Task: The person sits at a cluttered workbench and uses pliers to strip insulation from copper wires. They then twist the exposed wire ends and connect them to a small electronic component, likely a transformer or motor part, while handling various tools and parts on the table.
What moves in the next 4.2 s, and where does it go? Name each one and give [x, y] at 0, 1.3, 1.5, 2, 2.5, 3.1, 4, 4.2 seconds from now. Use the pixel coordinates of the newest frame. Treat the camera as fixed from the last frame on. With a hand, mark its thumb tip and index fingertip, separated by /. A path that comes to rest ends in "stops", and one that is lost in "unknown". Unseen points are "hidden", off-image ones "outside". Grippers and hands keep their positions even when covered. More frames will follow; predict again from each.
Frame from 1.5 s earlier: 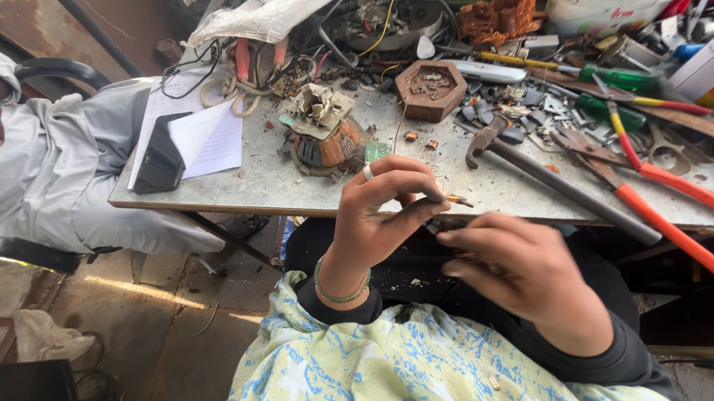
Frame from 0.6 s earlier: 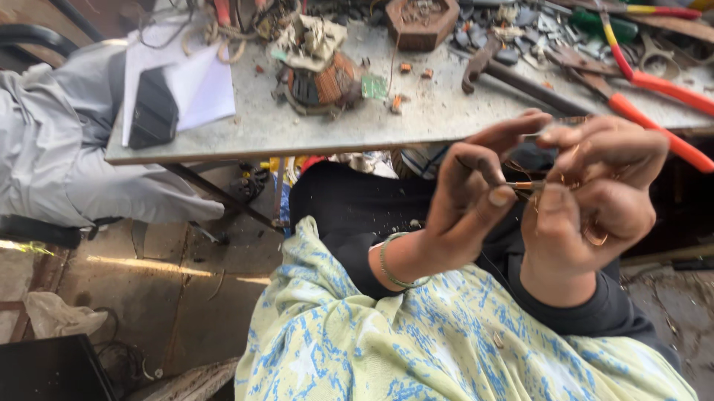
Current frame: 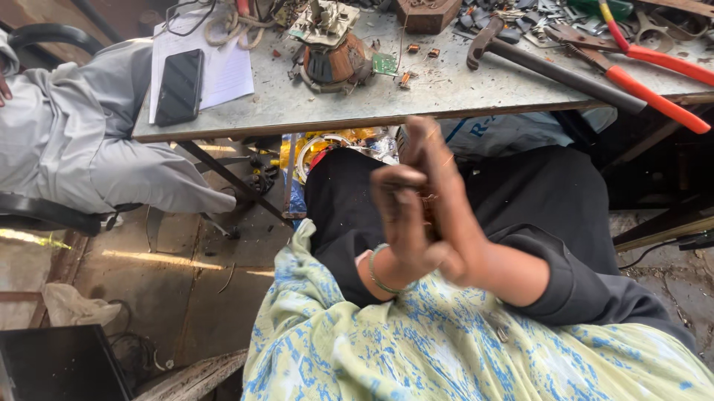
small coil component with metal core: hidden hidden hidden hidden hidden hidden [449, 156] [467, 176]
bundle of thin copper wire: [428, 207] [467, 184] [501, 224] [536, 271] [520, 242] [501, 207] [479, 204] [496, 185]
left hand: [418, 216]/[412, 184] [461, 133]/[481, 128] [498, 180]/[522, 178] [508, 215]/[527, 201] [531, 224]/[546, 229] [480, 170]/[481, 156] [442, 166]/[441, 151] [452, 183]/[454, 169]
right hand: [440, 252]/[437, 144] [474, 233]/[486, 201] [487, 243]/[507, 237] [550, 244]/[581, 196] [544, 243]/[555, 194] [512, 231]/[512, 204] [488, 225]/[478, 203] [500, 230]/[489, 197]

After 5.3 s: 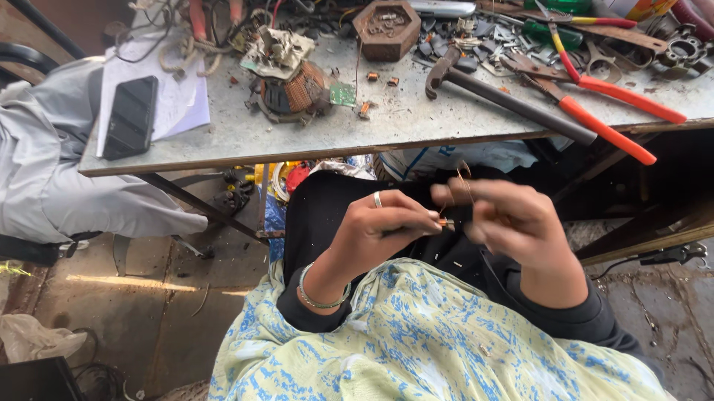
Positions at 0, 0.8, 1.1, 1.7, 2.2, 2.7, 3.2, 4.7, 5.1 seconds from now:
small coil component with metal core: [445, 223] [420, 206] [415, 229] [425, 224] [403, 187] [417, 211] [448, 257] [436, 237] [439, 220]
bundle of thin copper wire: [464, 185] [457, 213] [445, 226] [447, 201] [438, 222] [439, 215] [483, 194] [482, 201] [502, 223]
left hand: [426, 231]/[431, 223] [412, 214]/[416, 204] [408, 235]/[413, 224] [407, 227]/[409, 216] [401, 205]/[400, 196] [409, 223]/[406, 214] [430, 254]/[435, 244] [419, 236]/[422, 226] [424, 228]/[433, 219]
right hand: [463, 233]/[452, 198] [430, 214]/[431, 202] [426, 229]/[427, 217] [441, 214]/[441, 206] [433, 228]/[448, 227] [435, 212]/[433, 197] [456, 191]/[472, 201] [440, 194]/[438, 187] [456, 209]/[462, 201]

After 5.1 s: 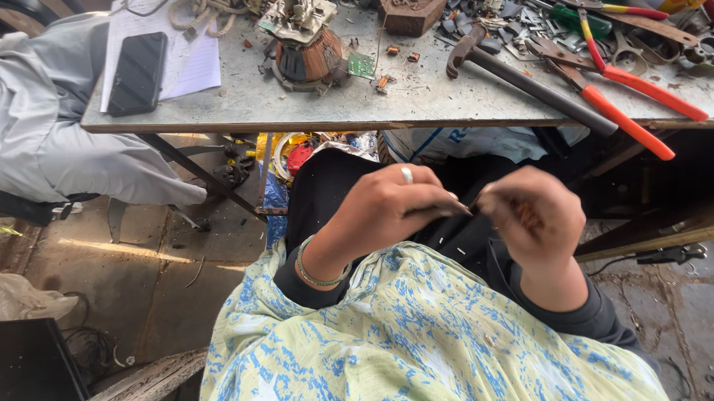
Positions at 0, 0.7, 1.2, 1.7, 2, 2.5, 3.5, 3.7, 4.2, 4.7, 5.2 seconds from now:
small coil component with metal core: [462, 208] [434, 169] [425, 195] [438, 186] [435, 166] [411, 151] [442, 169] [470, 222] [470, 185] [507, 236] [541, 247]
bundle of thin copper wire: [528, 216] [466, 214] [473, 210] [482, 198] hidden hidden [472, 207] [507, 200] [531, 206] [556, 214] [598, 245]
left hand: [445, 215]/[456, 207] [420, 178]/[426, 166] [417, 201]/[422, 190] [425, 191]/[432, 180] [426, 172]/[429, 163] [411, 159]/[413, 151] [433, 177]/[437, 168] [449, 219]/[459, 209] [457, 187]/[461, 178] [489, 227]/[501, 219] [520, 242]/[535, 235]
right hand: [479, 198]/[488, 190] [443, 200]/[446, 179] [442, 198]/[444, 189] [443, 190]/[457, 183] [433, 190]/[441, 180] [421, 200]/[421, 189] [445, 206]/[455, 197] [470, 186]/[484, 186] [483, 209]/[486, 174] [524, 197]/[528, 192] [568, 218]/[575, 218]

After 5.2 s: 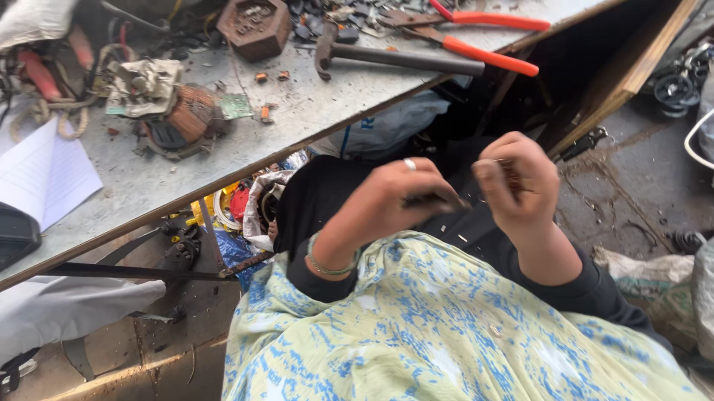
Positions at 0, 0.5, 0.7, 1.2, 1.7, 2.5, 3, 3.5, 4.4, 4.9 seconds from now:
small coil component with metal core: [463, 205] [462, 166] [473, 181] [459, 193] [441, 184] [387, 200] [369, 193] [369, 198] [365, 177] [367, 176]
bundle of thin copper wire: [511, 178] [499, 207] [487, 188] [503, 191] [487, 194] [420, 204] [406, 194] [415, 192] [421, 185] [428, 182]
left hand: [445, 208]/[452, 197] [451, 171]/[454, 161] [459, 184]/[464, 173] [450, 196]/[455, 183] [425, 188]/[429, 181] [385, 203]/[383, 190] [360, 202]/[359, 188] [351, 206]/[351, 193] [353, 192]/[348, 181] [354, 190]/[351, 179]
right hand: [477, 165]/[482, 163] [479, 193]/[477, 167] [486, 175]/[481, 151] [476, 175]/[474, 167] [449, 181]/[453, 177] [393, 195]/[386, 191] [376, 196]/[379, 187] [383, 185]/[386, 177] [384, 182]/[391, 178] [394, 176]/[403, 172]

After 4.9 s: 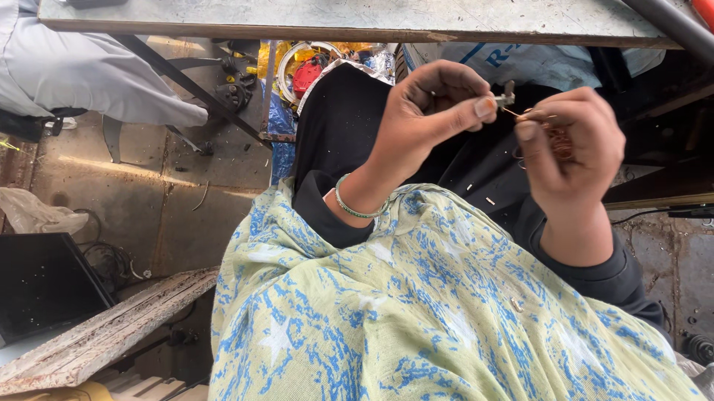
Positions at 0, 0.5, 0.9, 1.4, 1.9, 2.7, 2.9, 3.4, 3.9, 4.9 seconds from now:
small coil component with metal core: [502, 99] [508, 109] [506, 107] [507, 109] [510, 99] [498, 93] [487, 99] [502, 123] [492, 115] [493, 115]
bundle of thin copper wire: [558, 141] [575, 137] [529, 161] [575, 129] [545, 163] [508, 172] [522, 159] [569, 125] [546, 144] [540, 146]
left hand: [479, 107]/[480, 94] [482, 110]/[488, 95] [481, 114]/[479, 100] [481, 114]/[483, 101] [488, 108]/[484, 90] [483, 110]/[482, 96] [473, 110]/[477, 95] [491, 129]/[507, 114] [487, 123]/[508, 105] [477, 122]/[500, 99]
right hand: [521, 117]/[535, 117] [541, 115]/[554, 116] [496, 138]/[510, 137] [538, 104]/[556, 105] [507, 131]/[520, 129] [481, 173]/[486, 165] [541, 143]/[528, 154] [531, 120]/[539, 95] [512, 125]/[524, 116] [510, 126]/[521, 126]

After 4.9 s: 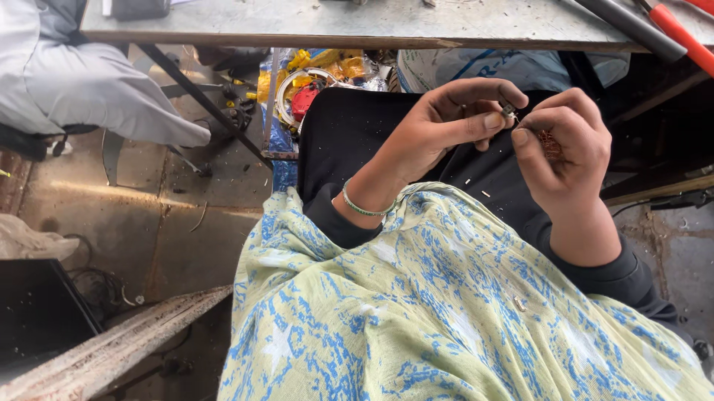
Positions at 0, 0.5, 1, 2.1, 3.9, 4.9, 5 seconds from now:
small coil component with metal core: [508, 114] [564, 133] [552, 118] [463, 97] outside hidden hidden
bundle of thin copper wire: [548, 145] [622, 157] [571, 175] [570, 107] hidden outside outside
left hand: [492, 120]/[514, 99] [548, 135]/[575, 117] [549, 126]/[568, 103] [458, 111]/[467, 93] [362, 12]/outside outside outside
right hand: [520, 126]/[530, 126] [585, 139]/[590, 141] [543, 163]/[551, 155] [606, 85]/[589, 112] outside outside outside

